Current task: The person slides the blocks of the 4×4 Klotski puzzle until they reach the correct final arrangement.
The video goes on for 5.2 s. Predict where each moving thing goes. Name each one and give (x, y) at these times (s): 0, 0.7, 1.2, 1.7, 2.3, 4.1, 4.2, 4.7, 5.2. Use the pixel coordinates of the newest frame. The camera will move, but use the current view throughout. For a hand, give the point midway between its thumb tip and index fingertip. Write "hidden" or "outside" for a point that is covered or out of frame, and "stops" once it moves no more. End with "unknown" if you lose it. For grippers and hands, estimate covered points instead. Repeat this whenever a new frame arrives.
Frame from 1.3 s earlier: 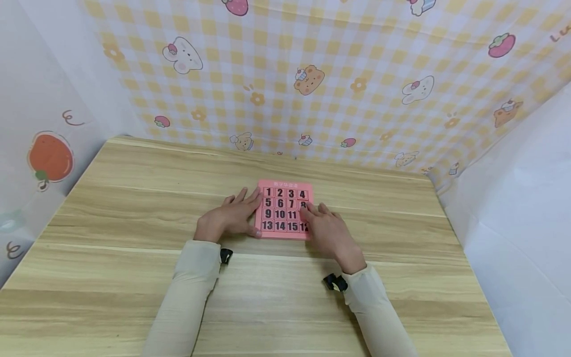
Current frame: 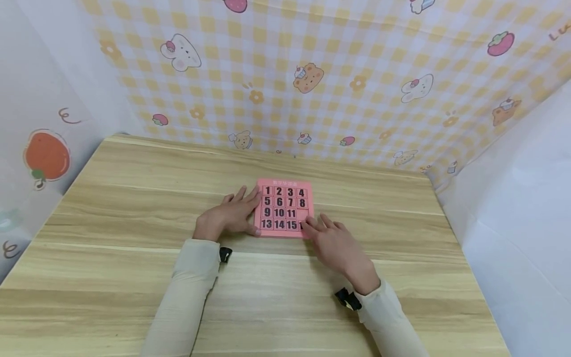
right hand: (304, 232) (303, 235) (301, 235) (301, 234) (300, 232) (301, 224) (301, 223) (301, 223) (302, 218)

